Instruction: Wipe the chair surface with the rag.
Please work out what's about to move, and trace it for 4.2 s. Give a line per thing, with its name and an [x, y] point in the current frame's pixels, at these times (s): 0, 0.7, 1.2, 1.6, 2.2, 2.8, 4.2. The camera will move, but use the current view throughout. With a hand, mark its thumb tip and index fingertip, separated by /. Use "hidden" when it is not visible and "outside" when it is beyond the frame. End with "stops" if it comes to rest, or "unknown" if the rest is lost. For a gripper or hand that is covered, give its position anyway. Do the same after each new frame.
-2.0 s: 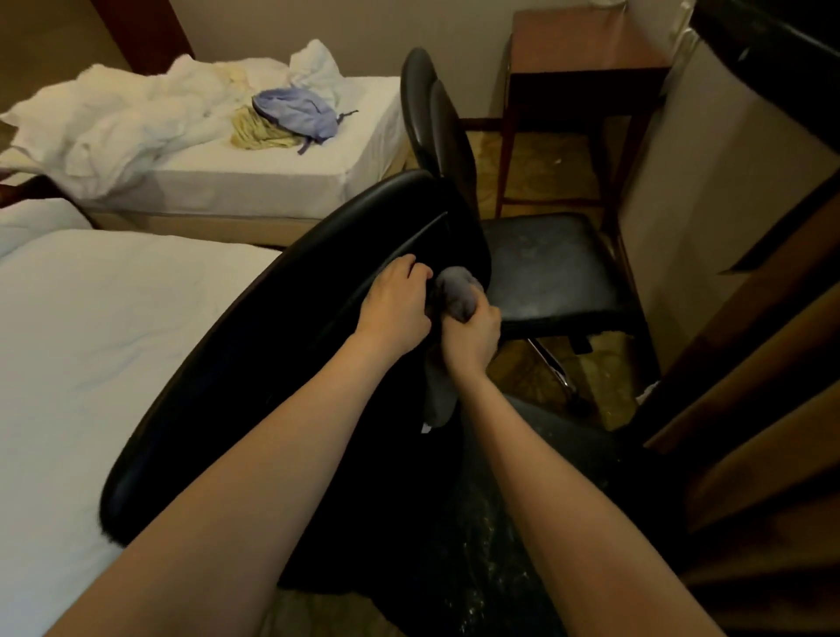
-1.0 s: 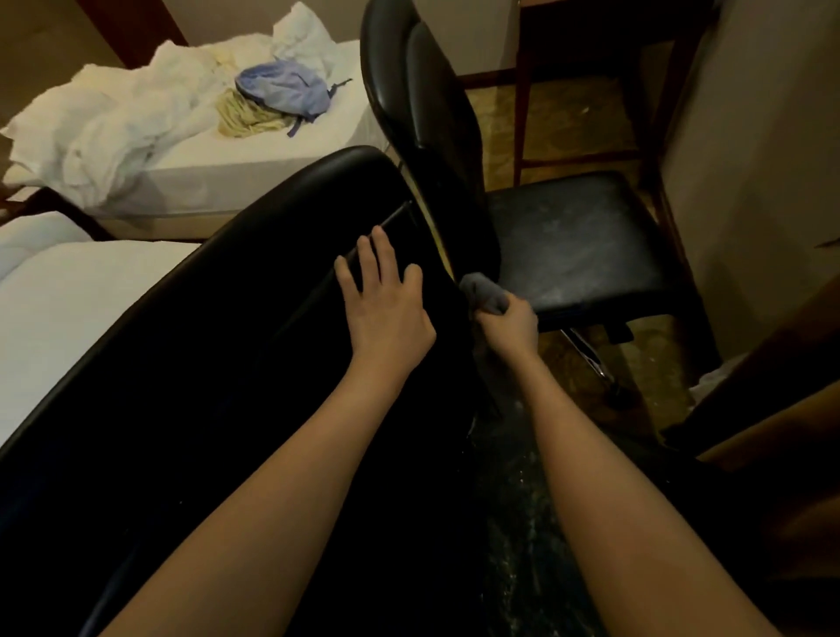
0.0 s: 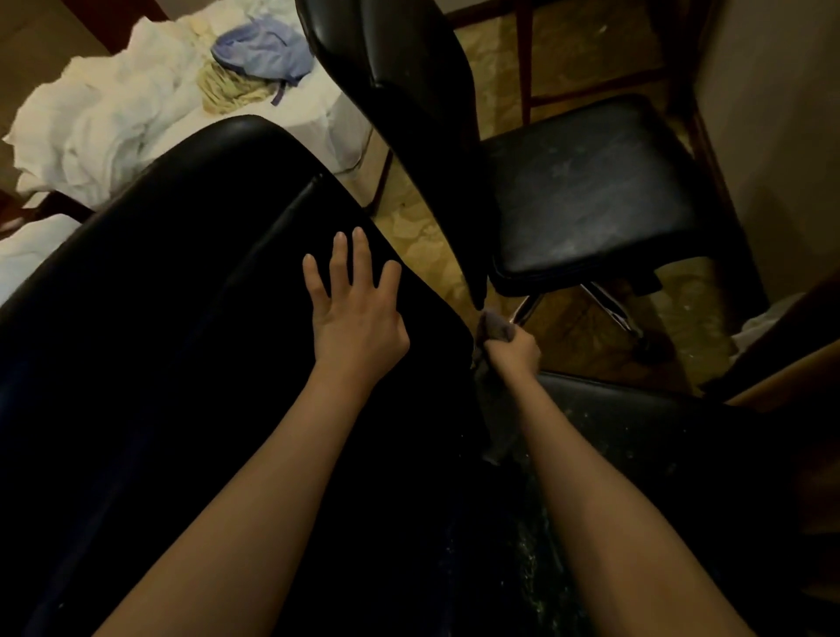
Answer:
grey cloth rag: [493, 349] [475, 378] [457, 391] [450, 434] [461, 507] [407, 559] [254, 545]
left hand: [395, 305]/[389, 263] [392, 308]/[388, 265] [409, 398]/[406, 338] [371, 482]/[391, 411] [365, 488]/[390, 423] [333, 584]/[340, 502] outside
right hand: [490, 344]/[494, 332] [472, 377]/[487, 356] [438, 407]/[460, 381] [440, 448]/[453, 416] [453, 509]/[469, 481] [391, 560]/[410, 523] [243, 595]/[255, 519]

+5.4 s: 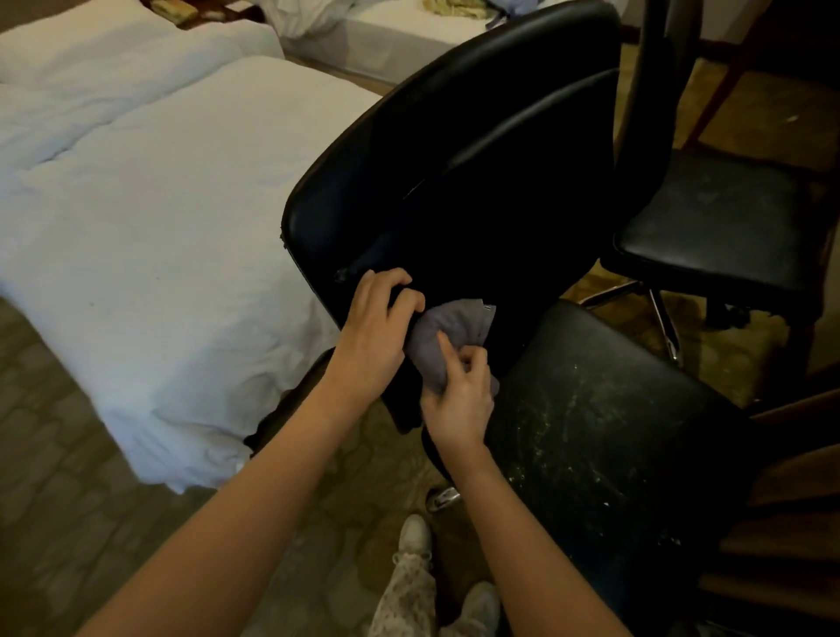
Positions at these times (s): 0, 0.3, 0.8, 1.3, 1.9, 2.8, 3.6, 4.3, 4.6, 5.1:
grey cloth rag: [446, 336] [486, 386] [456, 401] [468, 366] [494, 332] [514, 353] [490, 397] [487, 394] [519, 378] [516, 371]
left hand: [399, 320]/[412, 303] [395, 333]/[418, 314] [383, 359]/[416, 337] [422, 387]/[439, 382] [436, 389]/[449, 382] [465, 381]/[486, 366] [412, 412]/[423, 400] [431, 411]/[424, 400] [429, 417]/[425, 407] [463, 404]/[459, 381]
right hand: [425, 379]/[439, 330] [488, 405]/[499, 365] [442, 433]/[449, 396] [447, 384]/[466, 355] [484, 350]/[497, 323] [517, 371]/[511, 354] [454, 408]/[437, 390] [453, 407]/[447, 389] [482, 379]/[484, 359] [485, 376]/[475, 358]

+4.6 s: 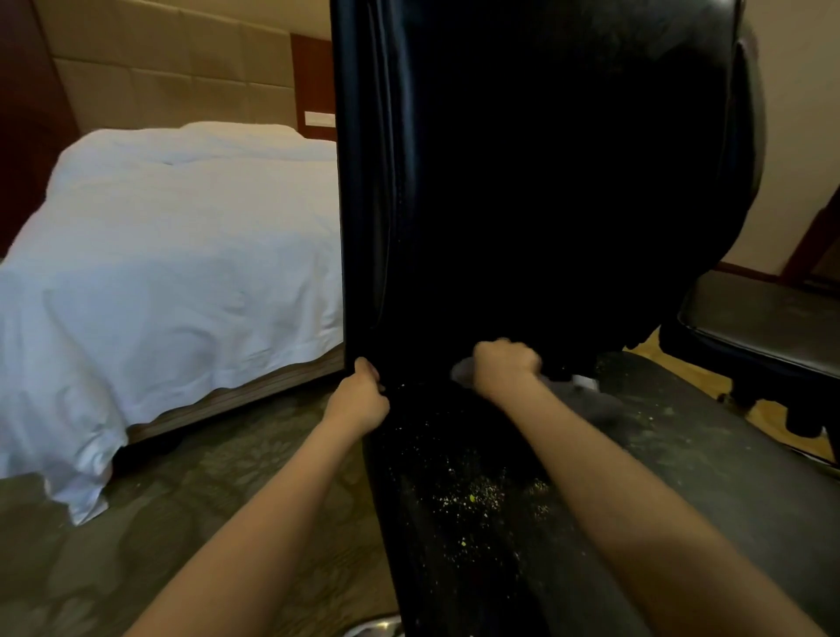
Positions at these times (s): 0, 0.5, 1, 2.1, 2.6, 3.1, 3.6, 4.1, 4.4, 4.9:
grey cloth rag: [532, 389] [529, 384] [585, 355] [495, 400] [448, 395] [497, 399] [498, 397] [440, 418] [431, 417] [416, 423]
left hand: [376, 399]/[376, 379] [435, 390]/[439, 360] [478, 375]/[490, 352] [359, 407]/[369, 412] [363, 409]/[377, 414] [372, 405]/[403, 376] [356, 392]/[354, 390] [355, 392]/[356, 394] [348, 402]/[354, 405] [359, 403]/[372, 399]
right hand: [475, 369]/[485, 350] [481, 375]/[472, 351] [568, 342]/[562, 326] [418, 378]/[414, 370] [403, 376]/[387, 358] [414, 384]/[426, 360] [420, 375]/[429, 351] [378, 409]/[382, 366] [383, 426]/[371, 392] [407, 439]/[383, 411]

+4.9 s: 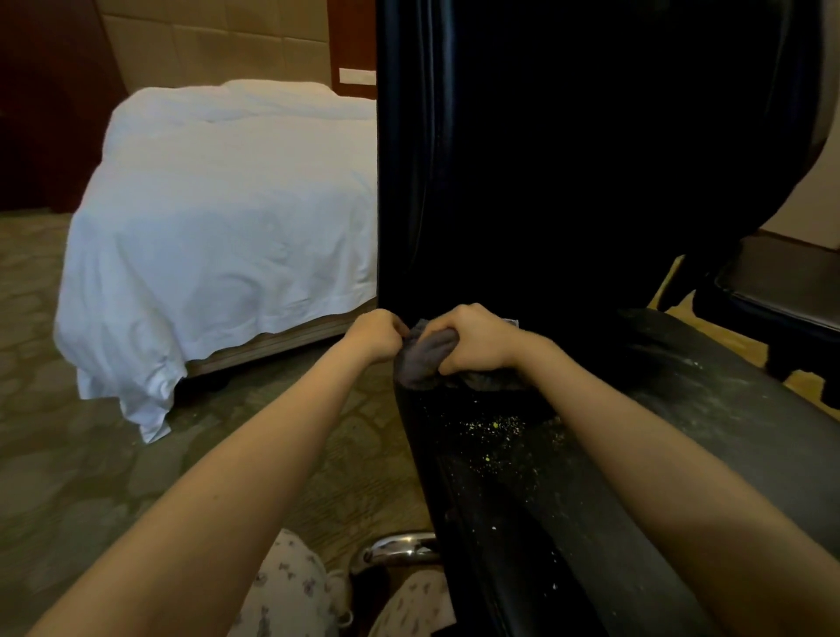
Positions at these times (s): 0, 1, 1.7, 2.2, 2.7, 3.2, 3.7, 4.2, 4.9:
grey cloth rag: [446, 357] [486, 416] [463, 449] [483, 485] [467, 467] [548, 529] [554, 514] [544, 440] [525, 473]
left hand: [395, 338]/[407, 338] [402, 385]/[414, 344] [422, 390]/[409, 347] [420, 390]/[416, 347] [419, 380]/[409, 347] [471, 416]/[456, 360] [463, 439]/[474, 389] [431, 425]/[418, 352] [427, 422]/[428, 355]
right hand: [438, 370]/[417, 345] [481, 416]/[462, 395] [459, 474]/[439, 463] [496, 507]/[463, 498] [463, 480]/[435, 473] [564, 540]/[520, 538] [570, 542]/[526, 518] [501, 406]/[505, 387] [486, 500]/[472, 451]

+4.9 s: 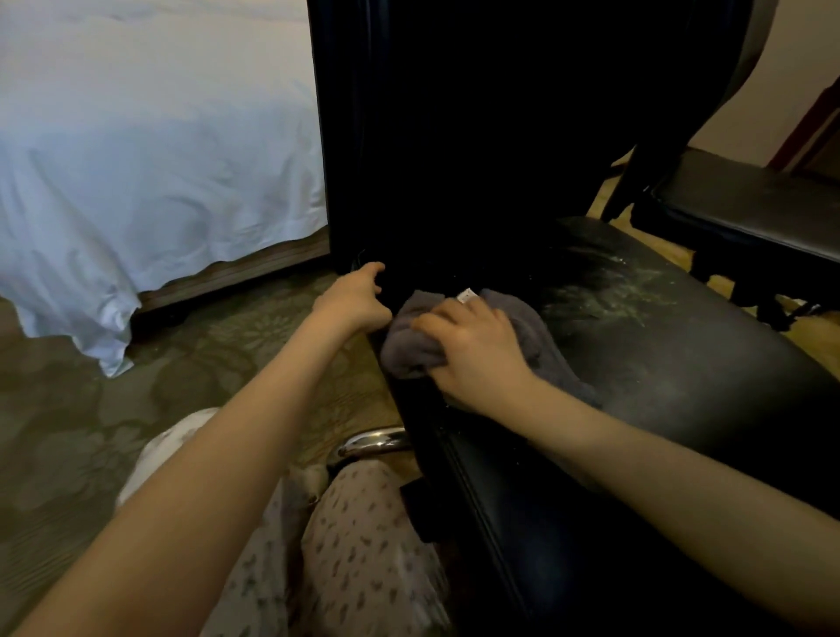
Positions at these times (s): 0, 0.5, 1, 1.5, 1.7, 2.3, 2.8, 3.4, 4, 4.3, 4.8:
grey cloth rag: [470, 347] [548, 312] [448, 343] [449, 363] [468, 398] [483, 407] [486, 468] [539, 566] [507, 514] [490, 527] [461, 439]
left hand: [386, 318]/[383, 260] [400, 313]/[412, 270] [400, 305]/[401, 277] [433, 317]/[436, 314] [427, 317]/[435, 318] [430, 321]/[438, 327] [447, 323]/[459, 336] [472, 357]/[476, 363] [466, 354]/[466, 352] [468, 353]/[470, 347] [416, 301]/[431, 302]
right hand: [438, 371]/[424, 333] [530, 303]/[534, 277] [451, 362]/[434, 339] [430, 377]/[419, 352] [466, 427]/[446, 414] [405, 428]/[394, 400] [416, 496]/[408, 464] [540, 604]/[528, 571] [405, 504]/[418, 496] [406, 495]/[425, 465] [432, 397]/[435, 386]

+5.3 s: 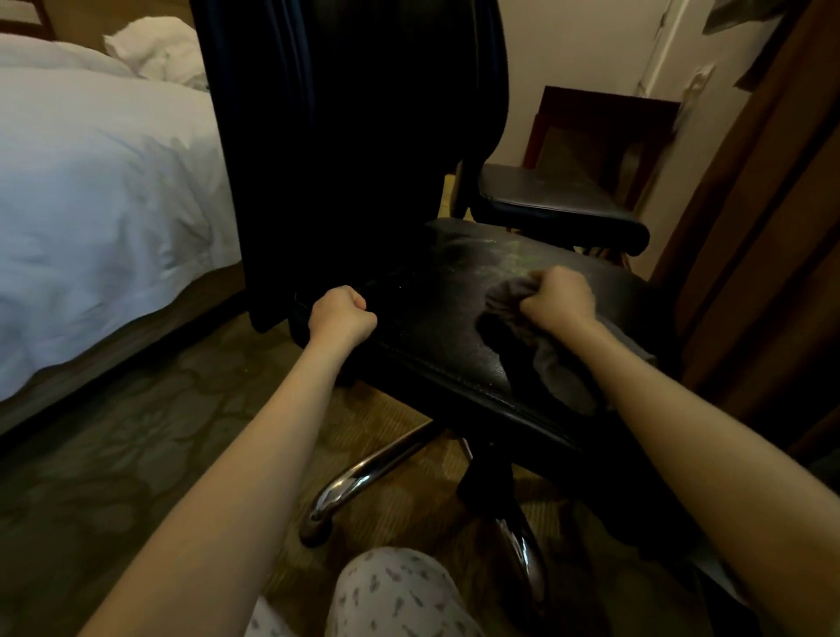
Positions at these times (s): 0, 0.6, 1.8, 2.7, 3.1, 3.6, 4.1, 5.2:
grey cloth rag: [551, 339] [476, 365] [410, 343] [477, 384] [420, 337] [442, 299] [455, 283] [390, 303]
left hand: [362, 316]/[362, 317] [363, 315]/[364, 319] [335, 307]/[350, 308] [349, 308]/[363, 305] [324, 307]/[326, 295] [313, 324]/[301, 309] [332, 316]/[298, 298] [316, 307]/[310, 299]
right hand: [527, 298]/[525, 298] [465, 418]/[442, 401] [364, 379]/[358, 353] [463, 349]/[452, 340] [360, 353]/[362, 311] [412, 267]/[419, 264] [432, 253]/[433, 252] [360, 307]/[343, 283]

